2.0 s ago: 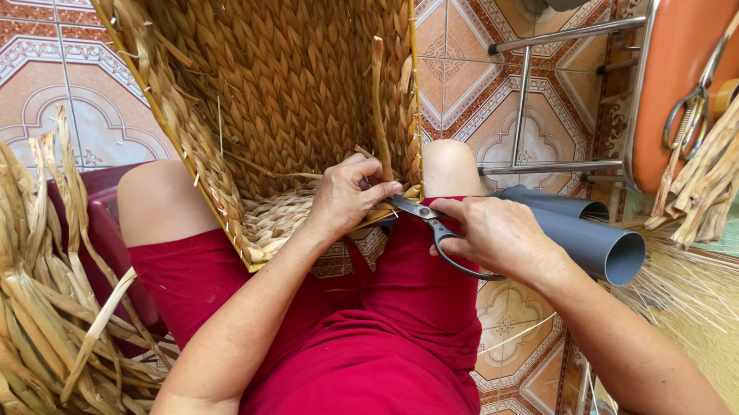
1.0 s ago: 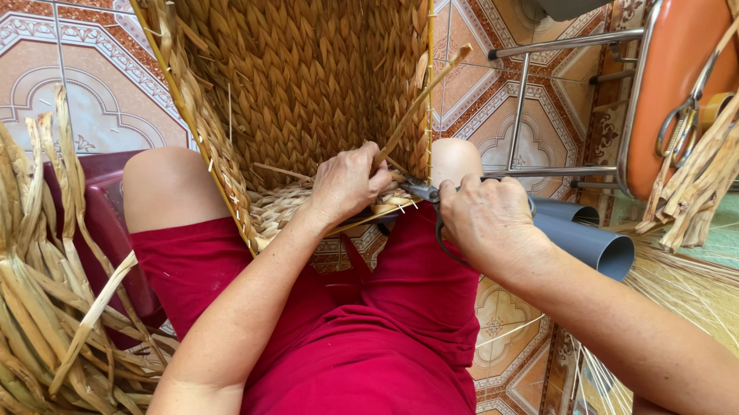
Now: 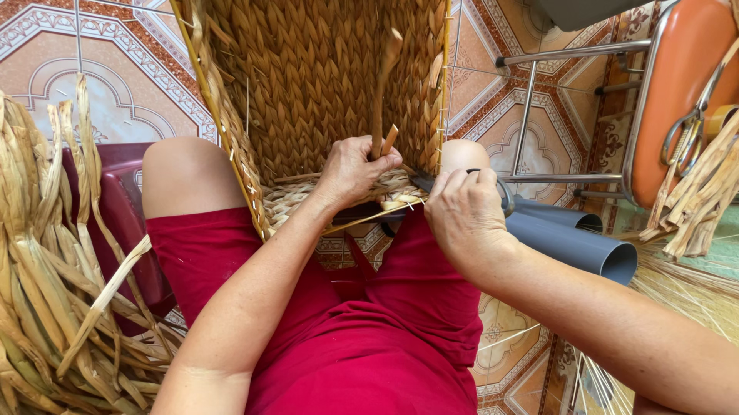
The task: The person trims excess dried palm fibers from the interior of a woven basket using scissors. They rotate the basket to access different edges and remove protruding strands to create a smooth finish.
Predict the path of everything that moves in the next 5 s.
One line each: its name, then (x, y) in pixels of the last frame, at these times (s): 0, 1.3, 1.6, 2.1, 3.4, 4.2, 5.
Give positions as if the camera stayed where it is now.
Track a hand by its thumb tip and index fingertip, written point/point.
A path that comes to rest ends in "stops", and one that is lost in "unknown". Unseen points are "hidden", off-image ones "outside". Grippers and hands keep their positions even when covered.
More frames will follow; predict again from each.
woven rectangular basket: (321, 104) (313, 44) (313, 44) (313, 44) (321, 117) (323, 121) (322, 131)
dark-handled scissors: (427, 186) (419, 204) (419, 197) (455, 219) (418, 222) (409, 218) (417, 218)
long dried palm fiber offcuts: (380, 98) outside outside outside hidden hidden hidden
left hand: (396, 159)/(391, 156) outside outside outside/(65, 241) (374, 183)/(368, 182) (367, 186)/(362, 186) (337, 197)/(338, 199)
right hand: (454, 202)/(461, 190) (414, 226)/(423, 187) (416, 223)/(421, 182) (445, 242)/(456, 198) (429, 245)/(419, 209) (412, 241)/(405, 199) (417, 253)/(413, 201)

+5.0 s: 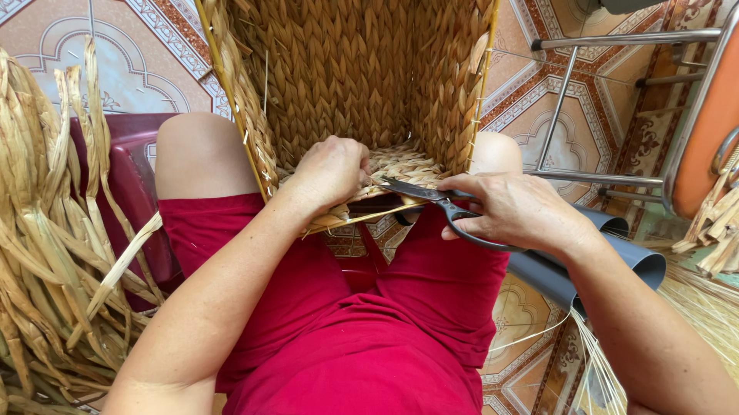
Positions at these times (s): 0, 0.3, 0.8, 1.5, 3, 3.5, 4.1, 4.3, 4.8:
woven rectangular basket: (346, 98) (347, 99) (346, 100) (345, 100) (343, 96) (346, 93) (348, 88) (346, 88) (342, 84)
dark-handled scissors: (445, 202) (441, 207) (445, 201) (434, 205) (428, 205) (421, 206) (422, 212) (443, 198) (419, 191)
left hand: (357, 172)/(357, 174) (343, 169)/(350, 171) (350, 179)/(357, 178) (360, 180)/(359, 178) (357, 180)/(356, 179) (352, 185)/(359, 183) (343, 197)/(358, 192) (336, 160)/(341, 156) (354, 148)/(353, 147)
right hand: (442, 238)/(440, 182) (438, 240)/(433, 187) (443, 231)/(436, 186) (431, 240)/(430, 184) (446, 227)/(418, 187) (437, 224)/(412, 194) (441, 234)/(418, 194) (449, 236)/(435, 175) (417, 225)/(420, 173)

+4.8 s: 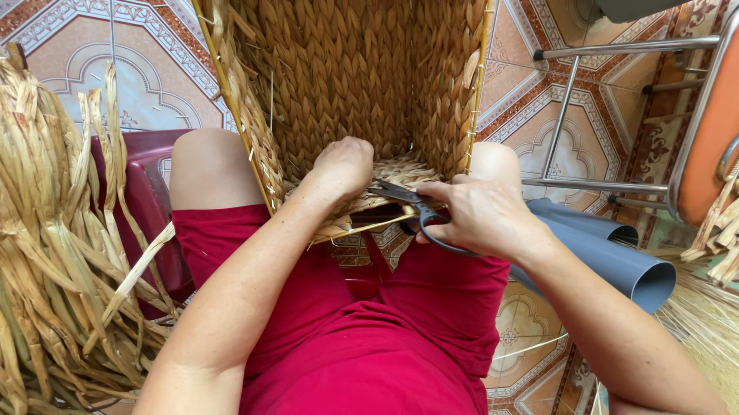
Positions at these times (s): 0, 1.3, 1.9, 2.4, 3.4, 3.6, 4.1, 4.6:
dark-handled scissors: (421, 204) (388, 193) (401, 189) (384, 188) (380, 188) (380, 188) (406, 209) (368, 219)
left hand: (358, 162)/(358, 161) (344, 161)/(346, 154) (340, 152)/(339, 150) (341, 152)/(344, 149) (344, 154)/(345, 154) (342, 154)/(343, 154) (312, 179)/(314, 174) (310, 195)/(315, 189)
right hand: (419, 237)/(422, 186) (393, 208)/(386, 181) (397, 213)/(396, 167) (377, 214)/(387, 169) (382, 205)/(378, 178) (384, 205)/(382, 182) (409, 247)/(402, 189) (374, 256)/(362, 204)

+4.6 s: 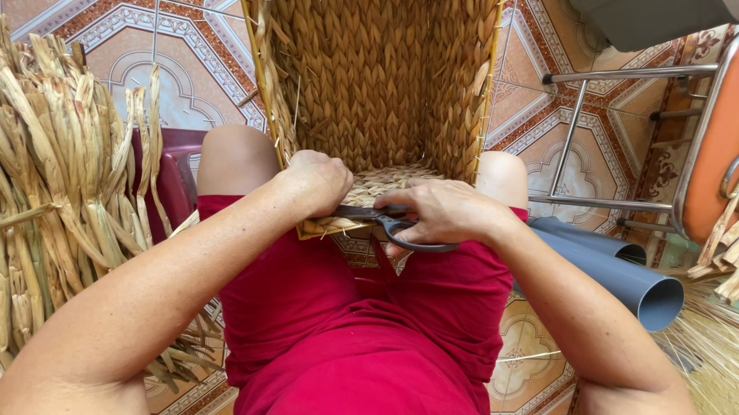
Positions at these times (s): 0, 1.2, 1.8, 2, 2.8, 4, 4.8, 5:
woven rectangular basket: (375, 104) (381, 100) (373, 79) (365, 79) (371, 82) (475, 123) (411, 125) (420, 132)
dark-handled scissors: (383, 219) (513, 232) (506, 196) (482, 173) (483, 142) (577, 276) (475, 256) (473, 260)
left hand: (328, 197)/(332, 191) (309, 115)/(253, 54) (433, 168)/(424, 158) (432, 160)/(427, 153) (425, 150)/(422, 147) (369, 45)/outside (431, 28)/(481, 25) (440, 52)/(489, 47)
right hand: (388, 254)/(378, 206) (499, 253)/(512, 214) (514, 231)/(515, 192) (501, 186)/(501, 165) (446, 172)/(456, 168) (569, 296)/(595, 259) (475, 274)/(485, 241) (473, 278)/(481, 248)

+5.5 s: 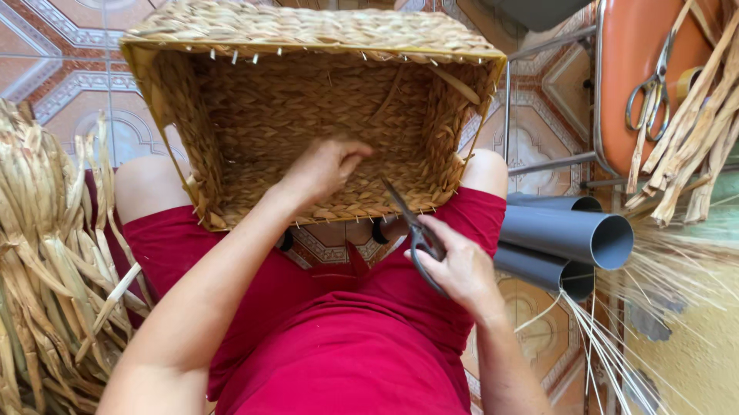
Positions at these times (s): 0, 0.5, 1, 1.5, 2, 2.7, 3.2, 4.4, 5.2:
woven rectangular basket: (318, 121) (308, 123) (308, 128) (303, 130) (306, 129) (306, 130) (302, 131) (305, 125) (322, 124)
dark-handled scissors: (416, 228) (402, 217) (397, 220) (405, 204) (375, 188) (411, 205) (390, 196) (391, 202) (358, 203)
left hand: (364, 154)/(375, 145) (369, 176)/(363, 173) (356, 150)/(353, 148) (363, 161)/(365, 161) (360, 158)/(357, 155) (374, 171)/(374, 169) (372, 170)/(372, 164) (370, 169)/(371, 169) (321, 172)/(319, 173)
right hand: (410, 254)/(425, 218) (403, 237)/(409, 203) (400, 232)/(398, 205) (405, 228)/(411, 191) (376, 208)/(379, 181) (407, 235)/(417, 190) (387, 215)/(393, 183) (395, 219)/(396, 192) (352, 230)/(362, 189)

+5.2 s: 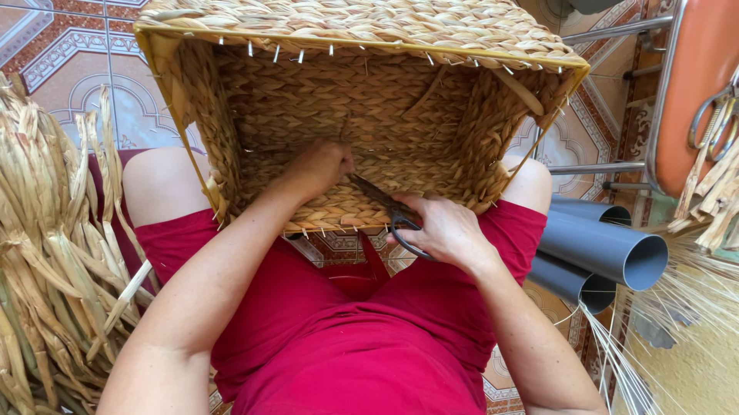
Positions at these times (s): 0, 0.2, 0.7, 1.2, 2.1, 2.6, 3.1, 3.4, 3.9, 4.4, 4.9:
woven rectangular basket: (358, 115) (354, 116) (354, 114) (360, 116) (364, 115) (359, 113) (363, 113) (361, 112) (365, 114) (362, 115) (375, 116)
dark-handled scissors: (395, 211) (390, 207) (414, 208) (366, 200) (367, 202) (362, 196) (343, 184) (333, 189) (355, 183) (365, 205) (358, 234)
left hand: (352, 167)/(348, 167) (356, 169)/(351, 166) (345, 171)/(346, 161) (333, 163)/(329, 156) (329, 151)/(323, 149) (297, 134)/(301, 130) (290, 149)/(291, 151) (288, 137)/(286, 140) (272, 137)/(272, 135) (272, 149)/(273, 147) (263, 189)/(265, 188)
right hand: (387, 242)/(398, 195) (392, 229)/(393, 194) (405, 236)/(415, 192) (363, 225)/(367, 183) (366, 224)/(364, 183) (363, 215)/(358, 180) (344, 209)/(346, 172) (336, 204)/(329, 173) (352, 207)/(355, 167) (367, 232)/(366, 190) (363, 265)/(356, 219)

